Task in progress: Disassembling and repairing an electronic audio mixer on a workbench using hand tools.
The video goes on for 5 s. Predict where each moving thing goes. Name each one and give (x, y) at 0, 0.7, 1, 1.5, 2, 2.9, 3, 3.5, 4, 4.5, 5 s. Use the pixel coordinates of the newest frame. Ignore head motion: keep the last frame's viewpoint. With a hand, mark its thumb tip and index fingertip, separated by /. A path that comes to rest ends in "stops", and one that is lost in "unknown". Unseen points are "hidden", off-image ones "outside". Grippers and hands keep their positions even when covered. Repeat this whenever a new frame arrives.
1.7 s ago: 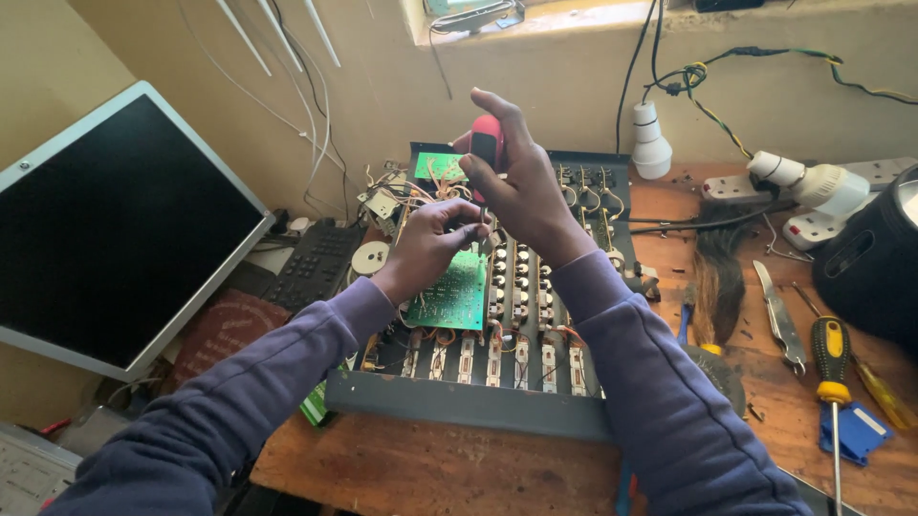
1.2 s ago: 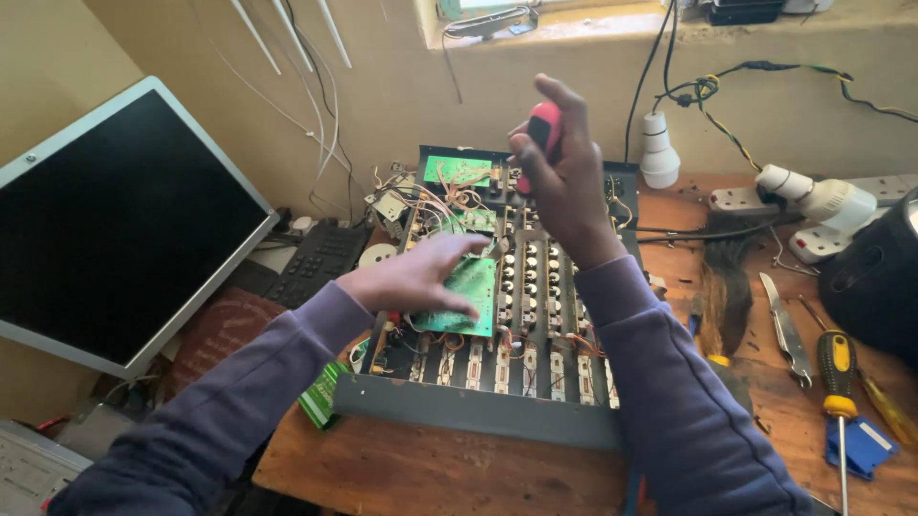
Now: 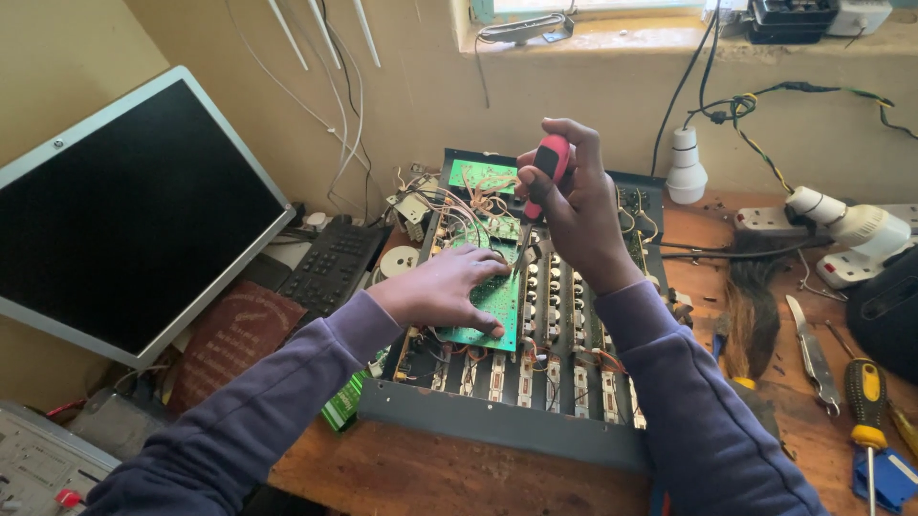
red and black screwdriver: (545, 172) (546, 182) (540, 173) (519, 220) (517, 193) (529, 195) (526, 191) (535, 192) (536, 191) (511, 189) (533, 217)
left hand: (507, 335)/(507, 271) (497, 356)/(508, 268) (486, 365)/(506, 270) (480, 365)/(505, 270) (480, 366)/(504, 273) (478, 364)/(503, 274) (478, 362)/(503, 274) (481, 362)/(506, 272) (486, 350)/(509, 260) (535, 254)/(523, 241) (529, 253)/(533, 247)
right hand: (519, 172)/(547, 128) (539, 197)/(528, 142) (519, 179)/(534, 166) (505, 203)/(521, 162) (499, 211)/(520, 169) (505, 202)/(535, 178) (503, 215)/(530, 175) (509, 222)/(532, 175) (502, 207)/(534, 163) (489, 204)/(512, 162) (524, 195)/(530, 172)

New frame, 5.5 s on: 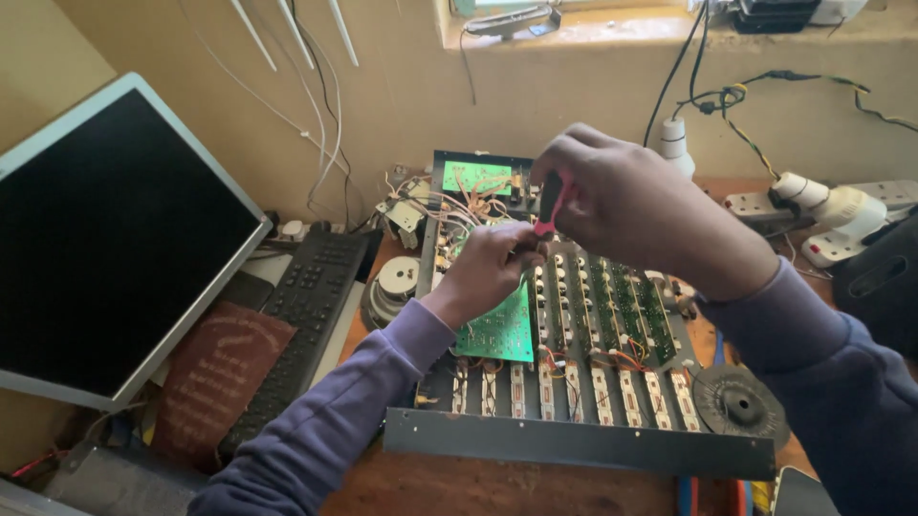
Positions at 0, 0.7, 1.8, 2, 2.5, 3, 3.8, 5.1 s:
red and black screwdriver: (551, 205) (558, 206) (548, 228) (545, 206) (583, 198) (643, 193) (659, 211) (605, 203)
large green circuit board: (499, 321) (499, 321) (499, 321) (499, 321) (510, 324) (511, 315) (513, 308) (518, 323)
left hand: (539, 254)/(544, 251) (542, 263)/(553, 259) (547, 275)/(524, 267) (537, 270)/(541, 261) (535, 392)/(538, 259) (545, 370)/(542, 252) (542, 361)/(551, 270) (553, 394)/(545, 265)
right hand: (551, 215)/(536, 185) (576, 201)/(545, 185) (508, 192)/(586, 196) (536, 223)/(522, 181) (559, 199)/(580, 140) (619, 185)/(652, 138) (634, 204)/(665, 160) (581, 188)/(603, 160)

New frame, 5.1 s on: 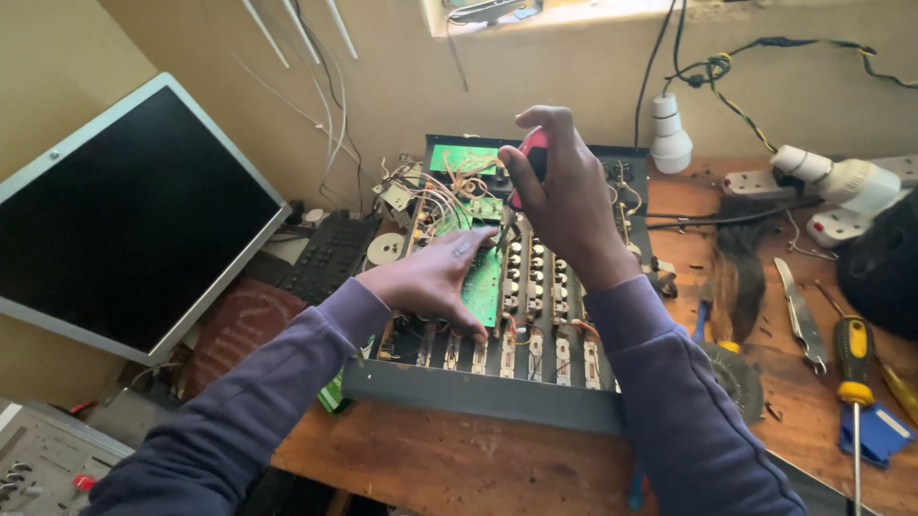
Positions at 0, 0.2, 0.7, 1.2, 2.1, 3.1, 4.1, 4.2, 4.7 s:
red and black screwdriver: (532, 161) (528, 163) (503, 159) (500, 143) (503, 153) (514, 158) (499, 158) (487, 153) (481, 168)
left hand: (489, 345)/(499, 229) (489, 343)/(496, 227) (497, 259)/(506, 216) (515, 217)/(497, 208) (499, 218)/(510, 212) (502, 217)/(509, 218) (503, 219)/(496, 220) (507, 223)/(489, 219) (514, 235)/(497, 226)
right hand: (506, 146)/(529, 120) (502, 146)/(524, 120) (478, 164)/(473, 118) (468, 154)/(485, 93) (474, 154)/(481, 98) (473, 144)/(504, 91) (478, 163)/(483, 92) (460, 169)/(476, 95) (447, 187)/(473, 107)

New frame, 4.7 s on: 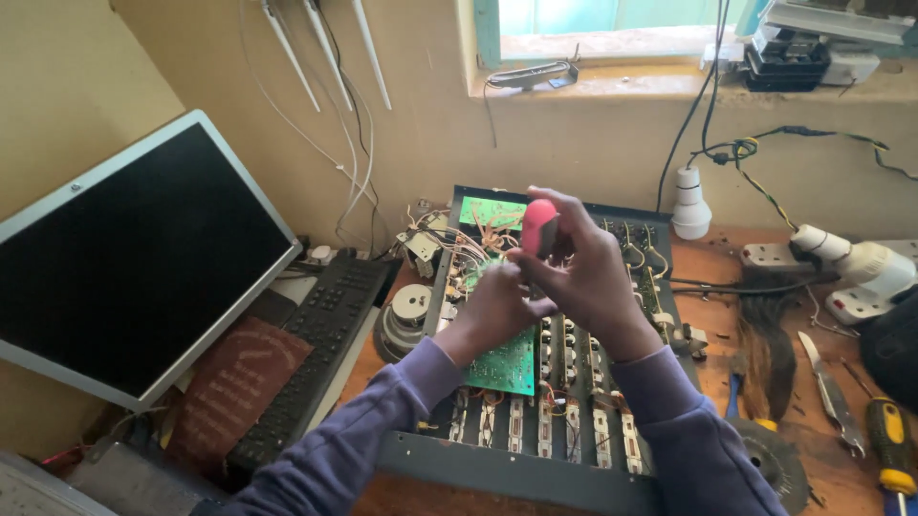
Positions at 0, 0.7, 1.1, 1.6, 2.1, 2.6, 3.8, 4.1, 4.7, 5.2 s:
red and black screwdriver: (538, 238) (609, 220) (607, 219) (561, 276) (557, 265) (536, 259) (521, 275) (526, 269) (527, 272) (517, 269)
large green circuit board: (503, 357) (513, 340) (514, 351) (511, 341) (499, 351) stops
left hand: (564, 304)/(544, 293) (526, 412)/(539, 290) (536, 418)/(548, 287) (533, 401)/(543, 290) (499, 375)/(502, 276) (459, 344)/(456, 325) (456, 313)/(448, 317) (456, 313)/(455, 316) (458, 318)/(460, 320) (461, 342)/(467, 307)
right hand: (509, 258)/(541, 182) (593, 239)/(623, 162) (592, 239)/(620, 164) (554, 301)/(552, 276) (549, 282)/(551, 264) (536, 272)/(538, 253) (522, 293)/(519, 274) (519, 291)/(518, 269) (517, 309)/(515, 290) (514, 314)/(510, 280)

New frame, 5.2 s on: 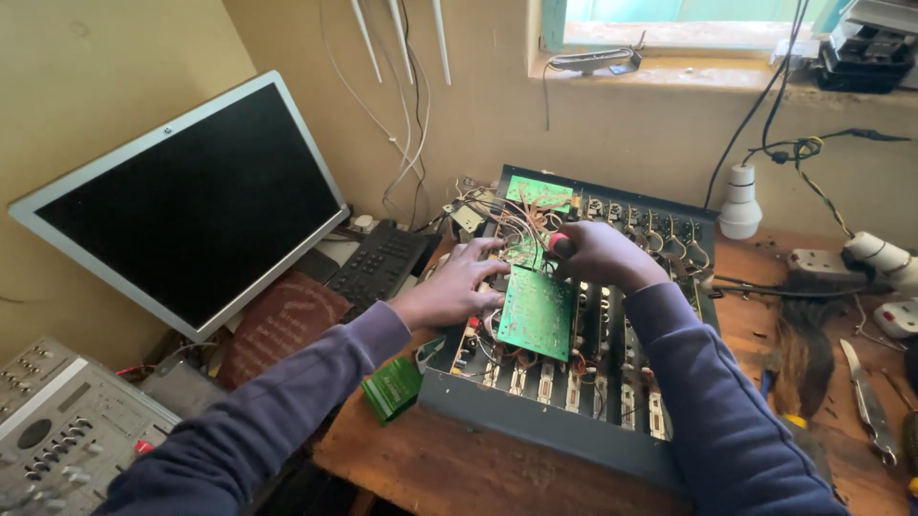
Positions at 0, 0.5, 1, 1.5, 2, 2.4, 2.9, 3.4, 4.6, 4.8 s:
red and black screwdriver: (561, 245) (550, 299) (547, 306) (584, 251) (558, 249) (558, 255) (558, 251) stops
left hand: (501, 305)/(509, 275) (500, 287)/(502, 286) (500, 276)/(498, 284) (496, 279)/(499, 287) (501, 282)/(502, 276) (497, 281)/(503, 281) (499, 281)/(512, 278) (493, 279)/(518, 276) (502, 277)/(492, 280) (497, 285)/(492, 274)
right hand: (554, 287)/(552, 256) (534, 333)/(532, 279) (525, 364)/(531, 259) (573, 273)/(561, 243) (558, 271)/(556, 257) (550, 281)/(556, 264) (556, 283)/(549, 271) (562, 280)/(552, 266) (555, 274)/(547, 256) (552, 280)/(546, 262)

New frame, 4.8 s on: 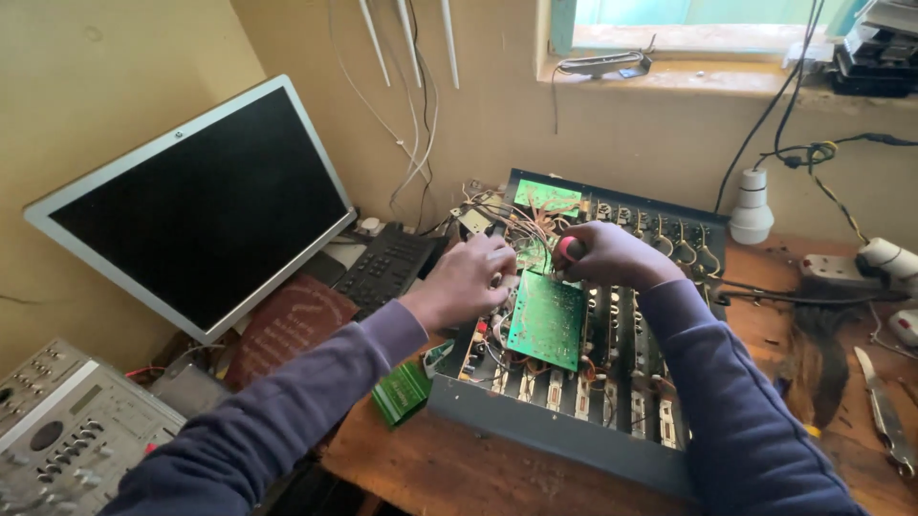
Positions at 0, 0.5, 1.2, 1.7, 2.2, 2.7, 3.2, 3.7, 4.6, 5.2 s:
left hand: (507, 289)/(502, 277) (504, 287)/(510, 278) (496, 286)/(494, 277) (494, 268)/(485, 264) (508, 284)/(509, 275) (498, 272)/(498, 275) (504, 274)/(515, 269) (505, 294)/(519, 274) (511, 290)/(515, 291) (507, 272)/(507, 276)
right hand: (563, 284)/(557, 265) (564, 280)/(568, 265) (568, 280)/(565, 265) (555, 268)/(559, 250) (562, 275)/(567, 262) (554, 274)/(566, 274) (562, 269)/(554, 256) (566, 281)/(572, 277) (559, 284)/(558, 278) (568, 284)/(570, 270)

